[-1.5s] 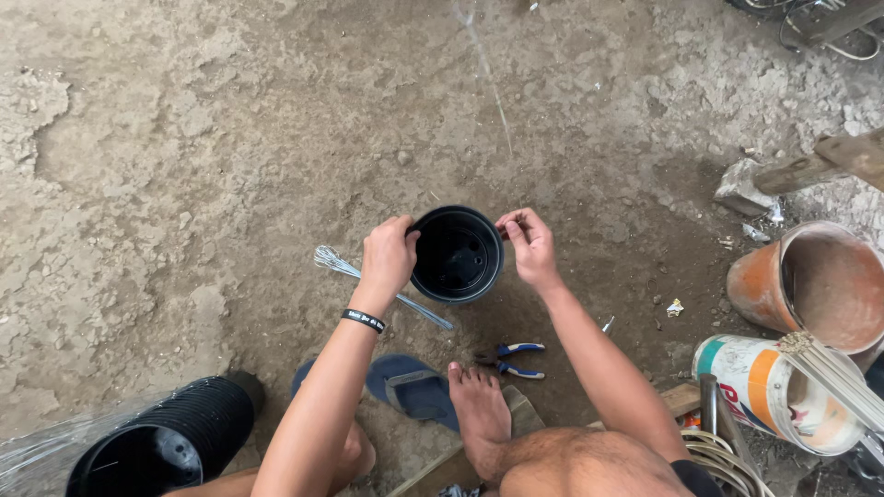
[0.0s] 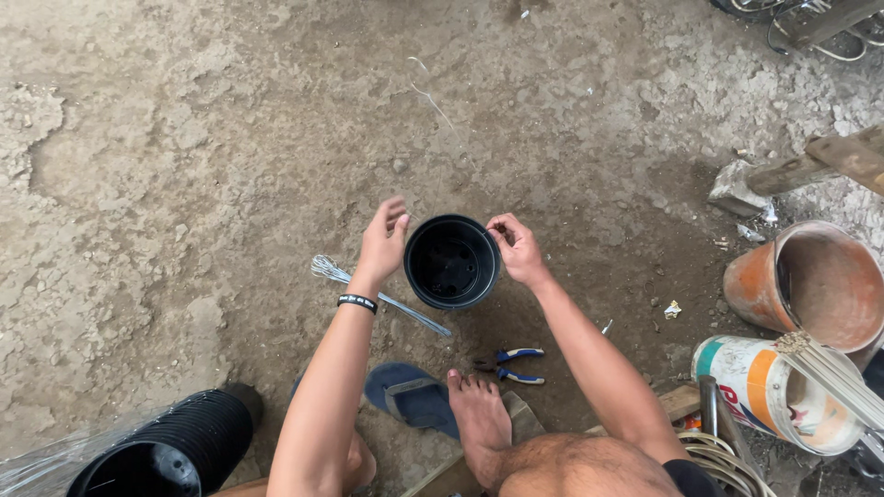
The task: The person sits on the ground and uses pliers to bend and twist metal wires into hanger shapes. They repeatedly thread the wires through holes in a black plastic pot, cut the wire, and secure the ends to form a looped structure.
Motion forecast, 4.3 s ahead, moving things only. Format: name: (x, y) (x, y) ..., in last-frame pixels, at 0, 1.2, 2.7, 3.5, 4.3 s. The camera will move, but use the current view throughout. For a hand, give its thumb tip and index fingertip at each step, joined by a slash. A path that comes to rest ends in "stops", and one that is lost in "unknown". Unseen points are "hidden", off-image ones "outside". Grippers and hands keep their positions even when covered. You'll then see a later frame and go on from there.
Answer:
three-strand looped wire hanger: (445, 121) (448, 123) (466, 116) (477, 130) (470, 147)
left hand: (410, 211)/(403, 191) (397, 231)/(407, 230) (411, 227)/(421, 226) stops
right hand: (475, 216)/(474, 216) (485, 216)/(485, 204) (494, 229)/(495, 223) (438, 174)/(433, 183) (455, 196)/(454, 206)

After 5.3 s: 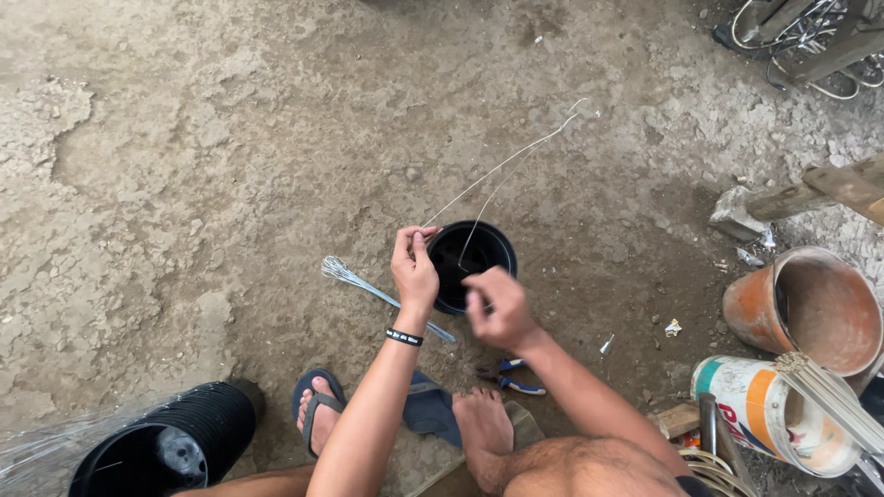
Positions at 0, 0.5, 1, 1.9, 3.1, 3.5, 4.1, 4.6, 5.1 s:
three-strand looped wire hanger: (499, 171) (492, 154) (469, 138) (452, 138) (466, 147) (453, 141) (446, 142) (453, 143) (463, 134)
right hand: (476, 293)/(471, 283) (481, 228)/(478, 209) (514, 223)/(511, 214) (507, 230)/(505, 216) (503, 244)/(506, 233) (500, 244)/(502, 232) (492, 238)/(501, 245) (494, 233)/(504, 230) (443, 299)/(439, 273)

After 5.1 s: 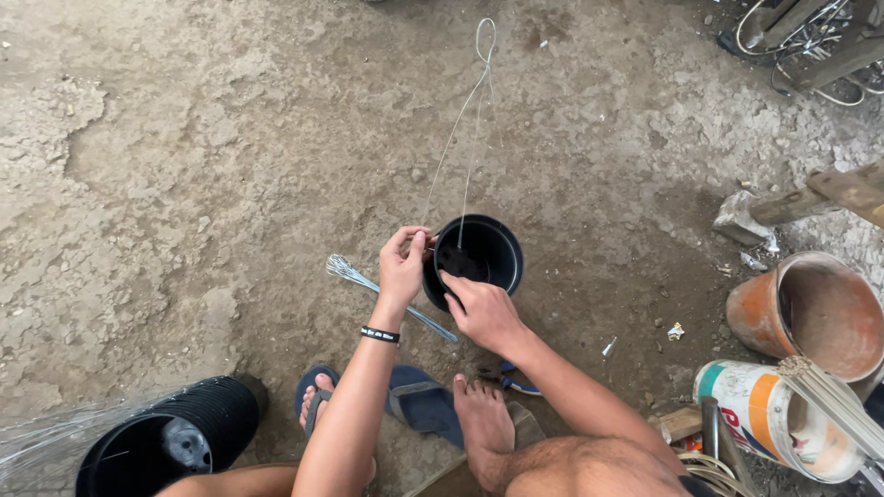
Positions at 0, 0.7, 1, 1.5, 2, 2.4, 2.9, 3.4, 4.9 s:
three-strand looped wire hanger: (468, 135) (450, 129) (461, 135) (463, 149) (440, 137) (440, 141) (448, 142) (454, 140) (462, 159)
left hand: (420, 234)/(428, 232) (438, 255)/(436, 248) (438, 254)/(434, 244) (427, 254)/(432, 244) (423, 250)/(419, 243) (429, 258)/(419, 241) (429, 251)/(421, 245) (427, 247)/(421, 246) (478, 284)/(473, 278)
right hand: (446, 297)/(442, 272) (472, 289)/(466, 268) (470, 290)/(462, 271) (458, 295)/(450, 277) (443, 295)/(437, 275) (435, 302)/(433, 291) (436, 301)/(437, 298) (438, 296)/(435, 289) (482, 265)/(485, 265)

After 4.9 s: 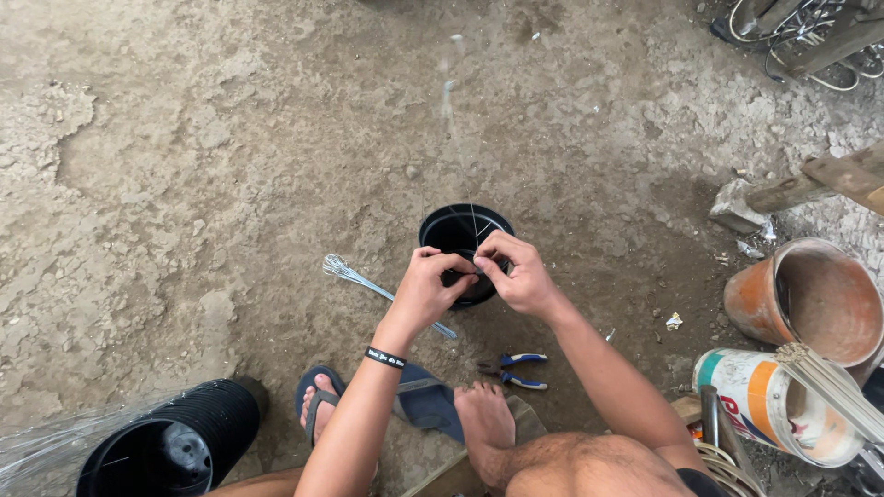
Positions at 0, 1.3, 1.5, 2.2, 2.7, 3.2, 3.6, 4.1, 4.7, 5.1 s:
three-strand looped wire hanger: (456, 155) (431, 156) (449, 152) (429, 149) (375, 187) (440, 139) (489, 110) (580, 195) (547, 168) (569, 189)
left hand: (475, 279)/(470, 274) (462, 280)/(465, 270) (464, 282)/(469, 273) (462, 271)/(457, 267) (438, 272)/(431, 254) (418, 240)/(415, 206) (431, 237)/(426, 223) (485, 281)/(477, 269) (468, 286)/(463, 274) (470, 285)/(467, 276)
right hand: (479, 261)/(482, 260) (470, 264)/(474, 261) (472, 264)/(474, 259) (477, 291)/(482, 284) (453, 300)/(460, 299) (495, 289)/(490, 282) (520, 240)/(516, 214) (502, 254)/(497, 250) (475, 255)/(481, 254) (478, 273)/(479, 270)

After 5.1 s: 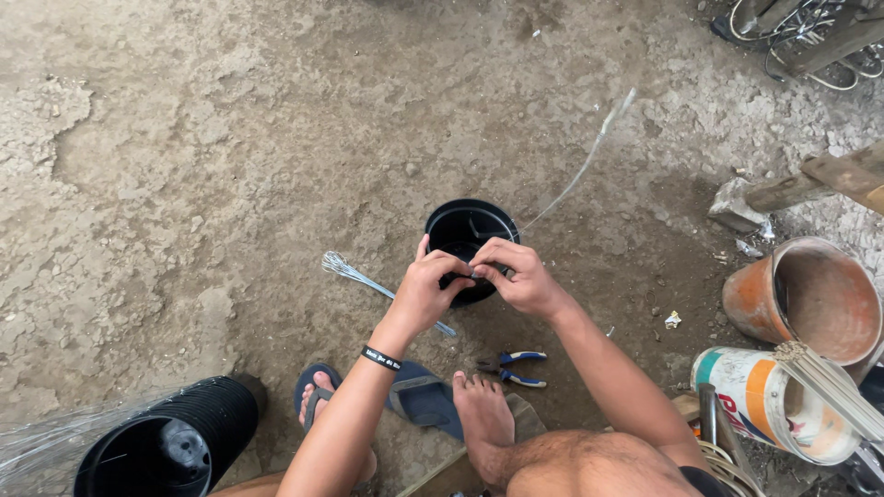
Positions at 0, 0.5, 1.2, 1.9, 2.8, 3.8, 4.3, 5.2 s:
black plastic pot: (471, 246) (472, 247) (470, 247) (462, 249) (472, 243) (453, 236) (374, 294) (306, 376)
three-strand looped wire hanger: (569, 186) (563, 169) (523, 157) (530, 157) (518, 171) (372, 278) (283, 302) (188, 338)
left hand: (469, 282)/(467, 274) (471, 284)/(471, 278) (476, 293)/(480, 292) (465, 290)/(470, 276) (453, 267)/(449, 268) (406, 254)/(410, 245) (332, 266)/(337, 245) (76, 263)/(134, 277)
right hand: (477, 270)/(479, 268) (477, 257)/(480, 261) (475, 251)/(479, 257) (477, 258)/(477, 257) (467, 286)/(473, 287) (437, 312)/(430, 291) (435, 317)/(421, 317) (353, 402)/(351, 388)

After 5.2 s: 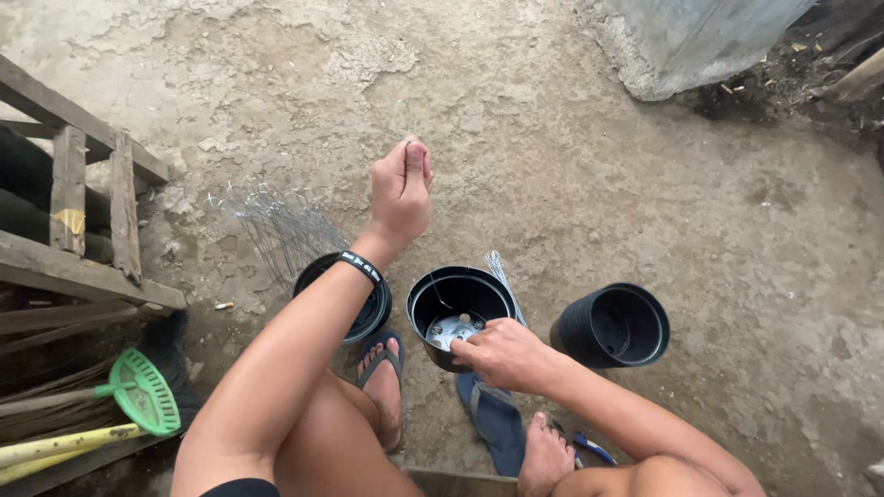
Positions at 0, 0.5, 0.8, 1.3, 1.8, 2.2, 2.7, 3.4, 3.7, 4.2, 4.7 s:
black plastic pot: (460, 316) (464, 313) (470, 312) (444, 319) (438, 309) (391, 307) (352, 289) (350, 291) (347, 293) (354, 292) (341, 298)
three-strand looped wire hanger: (423, 232) (417, 215) (409, 216) (402, 213) (394, 202) (319, 205) (307, 214) (308, 229) (303, 225) (299, 222) (289, 221)
left hand: (417, 144)/(426, 173) (373, 109)/(394, 132) (381, 114)/(405, 135) (389, 123)/(407, 149) (371, 116)/(394, 144) (260, 122)/(300, 144) (312, 144)/(325, 154) (332, 168)/(339, 173) (332, 160)/(334, 176) (321, 157)/(328, 176) (296, 172)/(300, 190)
right hand: (460, 366)/(467, 354) (490, 387)/(475, 367) (484, 377)/(472, 359) (458, 385)/(472, 371) (457, 379)/(466, 363) (434, 361)/(420, 352) (383, 334)/(370, 325) (371, 342)/(377, 331) (368, 344)/(377, 332) (337, 322)/(318, 268) (385, 299)/(365, 282)

